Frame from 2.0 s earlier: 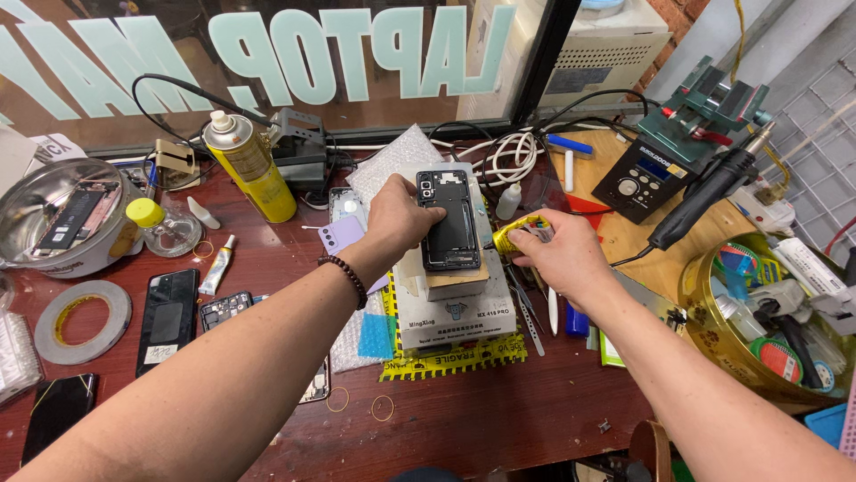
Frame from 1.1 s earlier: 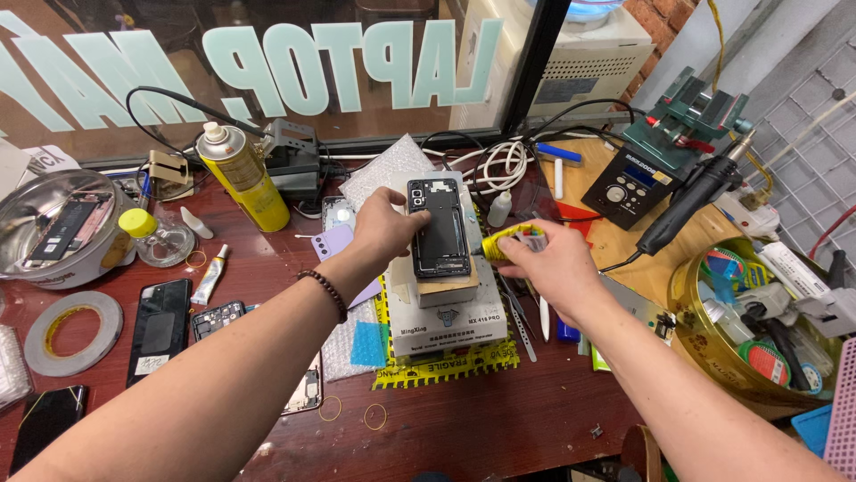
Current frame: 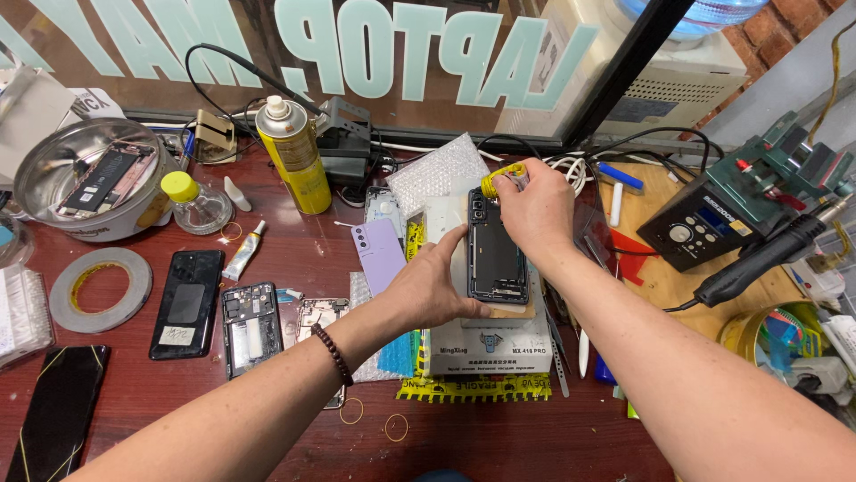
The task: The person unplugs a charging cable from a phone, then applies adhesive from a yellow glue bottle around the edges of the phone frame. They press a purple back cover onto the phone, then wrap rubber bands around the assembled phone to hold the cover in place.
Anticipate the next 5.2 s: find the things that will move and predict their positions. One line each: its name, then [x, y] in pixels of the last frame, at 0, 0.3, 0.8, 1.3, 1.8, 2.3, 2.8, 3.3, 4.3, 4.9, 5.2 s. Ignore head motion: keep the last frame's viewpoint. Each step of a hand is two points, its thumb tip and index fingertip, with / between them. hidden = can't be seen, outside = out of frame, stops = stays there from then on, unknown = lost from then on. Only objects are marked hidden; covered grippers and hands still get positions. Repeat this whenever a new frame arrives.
yellow glue tube: [503, 179] [502, 180] [501, 184] [500, 189] [500, 193] [498, 198] [497, 201] [496, 207] [495, 218] [494, 225] [492, 231]
black smartphone body: [498, 248] [497, 247] [497, 246] [495, 244] [494, 244] [493, 242] [490, 239] stops
left hand: [487, 322]/[465, 223] [487, 320]/[465, 223] [487, 319]/[463, 221] [485, 316]/[462, 220] [483, 313]/[461, 218] [482, 310]/[459, 218] stops
right hand: [497, 177]/[511, 179] [497, 179]/[510, 179] [497, 183]/[511, 182] [496, 187]/[506, 186] [496, 192]/[507, 191] [494, 196]/[507, 195] [493, 201]/[507, 199] [491, 207]/[506, 208] [493, 219]/[503, 219] [491, 224]/[501, 224] [490, 230]/[501, 229]

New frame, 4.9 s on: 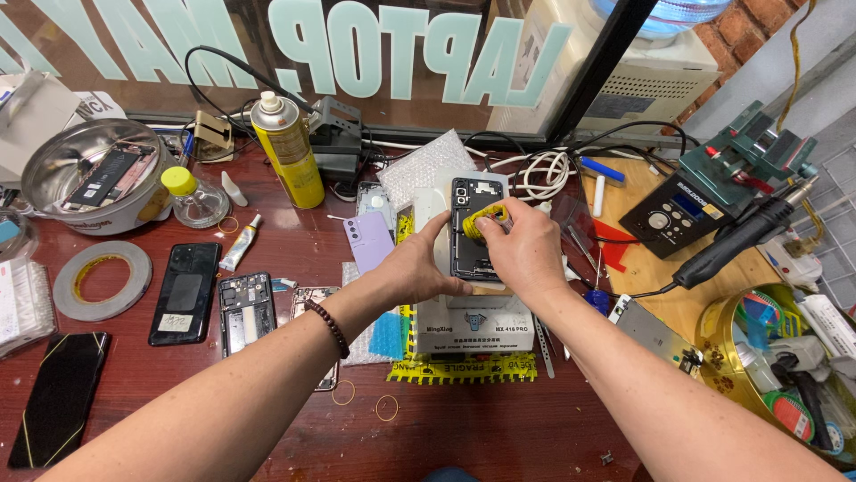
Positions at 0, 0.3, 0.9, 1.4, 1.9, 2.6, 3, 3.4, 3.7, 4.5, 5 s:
yellow glue tube: [483, 220] [481, 225] [483, 235] [483, 240] [481, 245] [483, 251] [484, 251] [486, 249] [489, 252] [503, 254] [516, 255]
right hand: [480, 219]/[490, 218] [480, 224]/[490, 223] [482, 234]/[490, 233] [482, 240]/[489, 237] [481, 246]/[487, 239] [482, 255]/[485, 247] [482, 254]/[482, 248] [485, 255]/[484, 249] [488, 255]/[488, 251] [501, 256]/[500, 252] [514, 258]/[511, 257]

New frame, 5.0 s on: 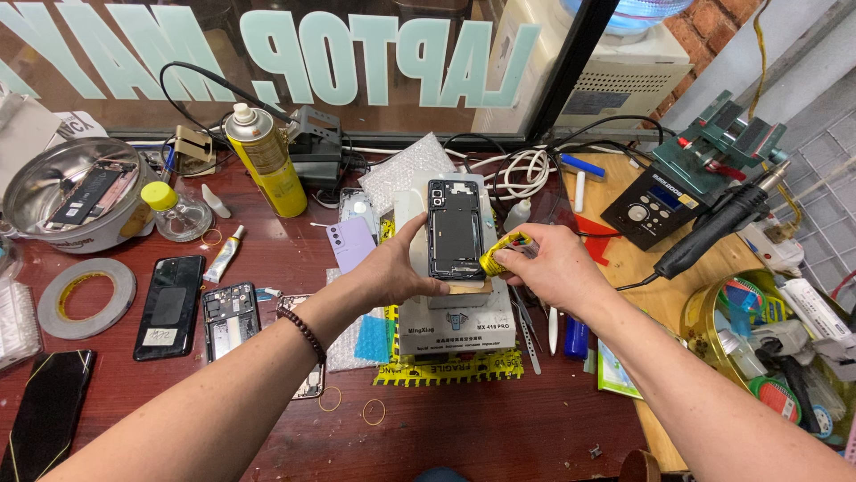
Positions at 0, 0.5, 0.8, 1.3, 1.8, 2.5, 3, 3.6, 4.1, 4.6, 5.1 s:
yellow glue tube: [500, 253] [513, 253] [516, 253] [517, 254] [547, 189] [448, 163] [446, 188] [402, 173] [389, 189] [374, 202] [382, 215]
small white glue cap: [272, 292] [272, 292] [272, 292] [272, 292] [272, 292] hidden hidden [378, 176] [398, 176] [427, 169] [408, 161]
left hand: [447, 297]/[424, 213] [445, 296]/[423, 212] [446, 297]/[424, 213] [447, 298]/[424, 214] [436, 285]/[407, 206] [314, 216]/[317, 211] [288, 314]/[294, 308] [379, 172]/[387, 169] [376, 186]/[372, 189] [368, 185]/[385, 183] [387, 204]/[406, 200]
right hand: [498, 256]/[496, 255] [509, 256]/[507, 254] [511, 256]/[507, 253] [513, 256]/[510, 252] [546, 182]/[540, 185] [452, 156]/[442, 156] [449, 178]/[441, 182] [392, 192]/[400, 176] [395, 187]/[399, 183] [429, 179]/[429, 178] [432, 151]/[425, 144]

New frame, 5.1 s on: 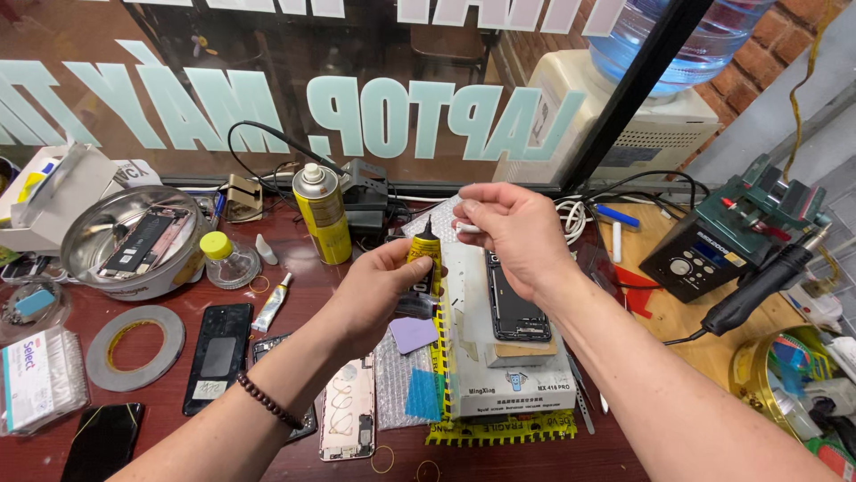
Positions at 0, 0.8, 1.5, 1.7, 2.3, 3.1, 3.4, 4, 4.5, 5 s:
yellow glue tube: [423, 268] [426, 281] [429, 281] [430, 282] [431, 281] [431, 282] [431, 283] [428, 286] [430, 285] [430, 277]
small white glue cap: [465, 226] [475, 212] [460, 214] [460, 214] [461, 217] [462, 220] [462, 221] [459, 223] [459, 224] [454, 255]
left hand: [428, 257]/[446, 253] [434, 275]/[451, 271] [440, 273]/[454, 273] [439, 275]/[454, 275] [441, 276]/[456, 274] [440, 275]/[456, 273] [441, 277]/[456, 275] [437, 282]/[449, 284] [437, 282]/[451, 282] [440, 286]/[443, 265]
right hand: [473, 206]/[464, 198] [474, 214]/[469, 206] [459, 208]/[466, 205] [459, 211]/[466, 207] [461, 215]/[467, 210] [464, 215]/[469, 211] [463, 217]/[468, 214] [459, 221]/[463, 215] [457, 223]/[463, 219] [453, 247]/[475, 266]

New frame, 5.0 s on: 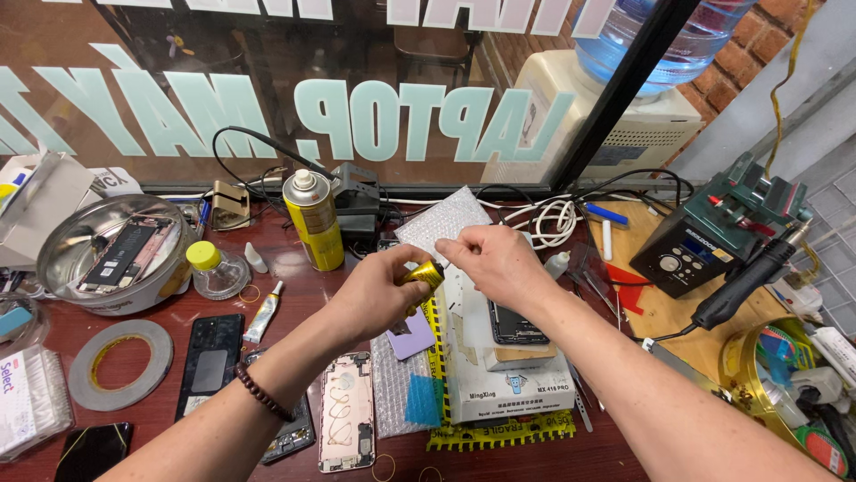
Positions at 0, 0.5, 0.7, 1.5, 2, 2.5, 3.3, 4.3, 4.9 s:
yellow glue tube: [420, 280] [408, 281] [408, 284] [305, 305] stops
black smartphone body: [514, 315] [514, 315] [514, 315] [514, 315] [514, 315] [514, 315] [514, 315] [532, 302] [528, 296]
purple back cover: [409, 333] [409, 333] [409, 333] [410, 319] [389, 317] [488, 293] [526, 303] [527, 300] [525, 295]
small white glue cap: [443, 256] [431, 265] [428, 264] [335, 286] stops
left hand: [430, 288]/[433, 266] [415, 293]/[423, 275] [417, 293]/[425, 274] [383, 296]/[371, 301] [360, 281]/[355, 274] [437, 247]/[431, 240] [497, 250]/[497, 252] [484, 259]/[493, 273] [501, 303]/[478, 283]
right hand: [442, 249]/[464, 267] [437, 263]/[444, 274] [431, 264]/[445, 282] [543, 263]/[540, 265] [560, 274]/[554, 273] [448, 310]/[488, 271] [502, 313]/[537, 293] [504, 318]/[530, 289] [516, 284]/[534, 290]

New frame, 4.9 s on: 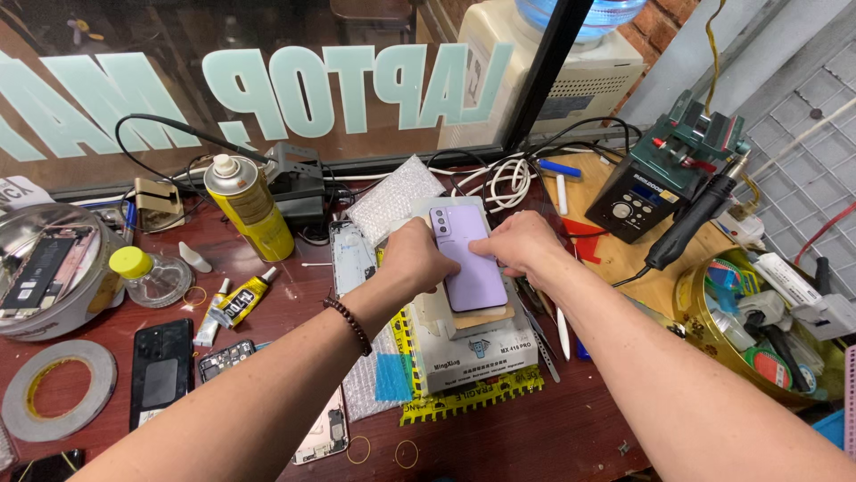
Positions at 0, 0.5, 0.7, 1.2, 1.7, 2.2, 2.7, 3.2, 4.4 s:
black smartphone body: [468, 257] [467, 253] [467, 253] [468, 252] [524, 235] [508, 216] [459, 199] [420, 192] [441, 205]
purple back cover: [468, 257] [452, 249] [448, 247] [447, 246] [479, 227] [439, 203] [412, 187] hidden hidden
left hand: [457, 268]/[433, 250] [439, 263]/[421, 256] [438, 259]/[419, 255] [443, 259]/[417, 245] [457, 239]/[413, 262] [434, 202]/[436, 197] [408, 189]/[405, 185] [390, 171]/[385, 162] [410, 176]/[414, 164]
right hand: [471, 247]/[490, 250] [460, 236]/[477, 241] [455, 233]/[470, 239] [451, 237]/[464, 241] [491, 216]/[487, 216] [469, 205]/[459, 217] [446, 208]/[445, 223] [404, 261]/[413, 228] [439, 206]/[428, 186]

